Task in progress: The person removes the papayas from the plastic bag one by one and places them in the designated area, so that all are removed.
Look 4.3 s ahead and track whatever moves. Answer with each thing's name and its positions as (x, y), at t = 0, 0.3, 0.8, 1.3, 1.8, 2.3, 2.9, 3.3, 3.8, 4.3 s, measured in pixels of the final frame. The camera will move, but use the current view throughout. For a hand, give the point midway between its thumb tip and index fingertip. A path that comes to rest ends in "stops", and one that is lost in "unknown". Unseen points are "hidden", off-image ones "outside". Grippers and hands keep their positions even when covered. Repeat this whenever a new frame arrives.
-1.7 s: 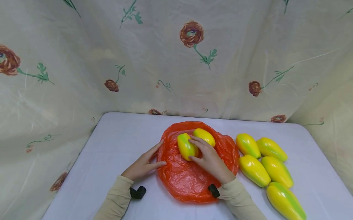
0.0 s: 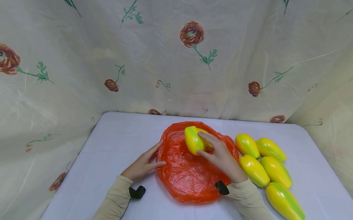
yellow-green papaya: (194, 141) (197, 141) (203, 141) (212, 142) (223, 142) (236, 141) (251, 141) (263, 141) (278, 143) (289, 149)
right hand: (200, 140) (202, 141) (208, 141) (215, 142) (226, 142) (239, 142) (255, 142) (264, 142) (279, 143) (288, 147)

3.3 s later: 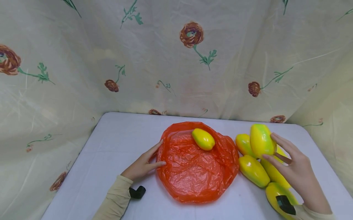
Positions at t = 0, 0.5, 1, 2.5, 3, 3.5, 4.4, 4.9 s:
yellow-green papaya: (263, 141) (278, 143) (290, 149) (299, 162) (298, 165) stops
right hand: (264, 142) (279, 143) (289, 147) (298, 158) (296, 160) (297, 161) (296, 153) (287, 151)

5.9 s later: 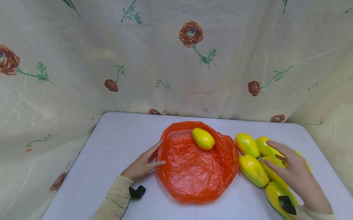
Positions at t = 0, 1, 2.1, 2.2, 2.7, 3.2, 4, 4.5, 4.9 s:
right hand: (261, 148) (236, 147) (216, 141) (215, 141) (210, 140) (208, 139) stops

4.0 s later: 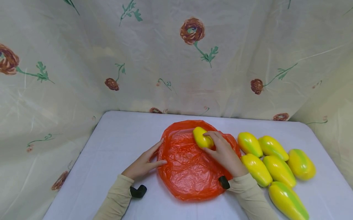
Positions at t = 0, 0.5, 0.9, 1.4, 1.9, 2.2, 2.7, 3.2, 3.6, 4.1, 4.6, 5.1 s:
yellow papaya: (203, 138) (204, 139) (204, 139) (205, 139) (207, 141) (208, 141) (214, 144) (221, 146) (227, 147) (235, 150) (244, 154) (254, 158)
right hand: (205, 139) (206, 138) (207, 138) (209, 138) (210, 140) (213, 141) (217, 143) (224, 146) (229, 146) (238, 150) (247, 153) (257, 158)

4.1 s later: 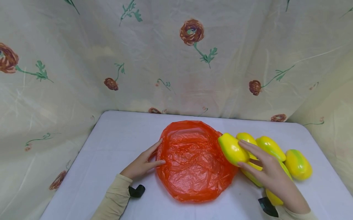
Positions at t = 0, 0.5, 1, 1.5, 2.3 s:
yellow papaya: (233, 150) (242, 154) (252, 158) (266, 161) hidden
right hand: (236, 150) (245, 154) (255, 158) (269, 160) unknown

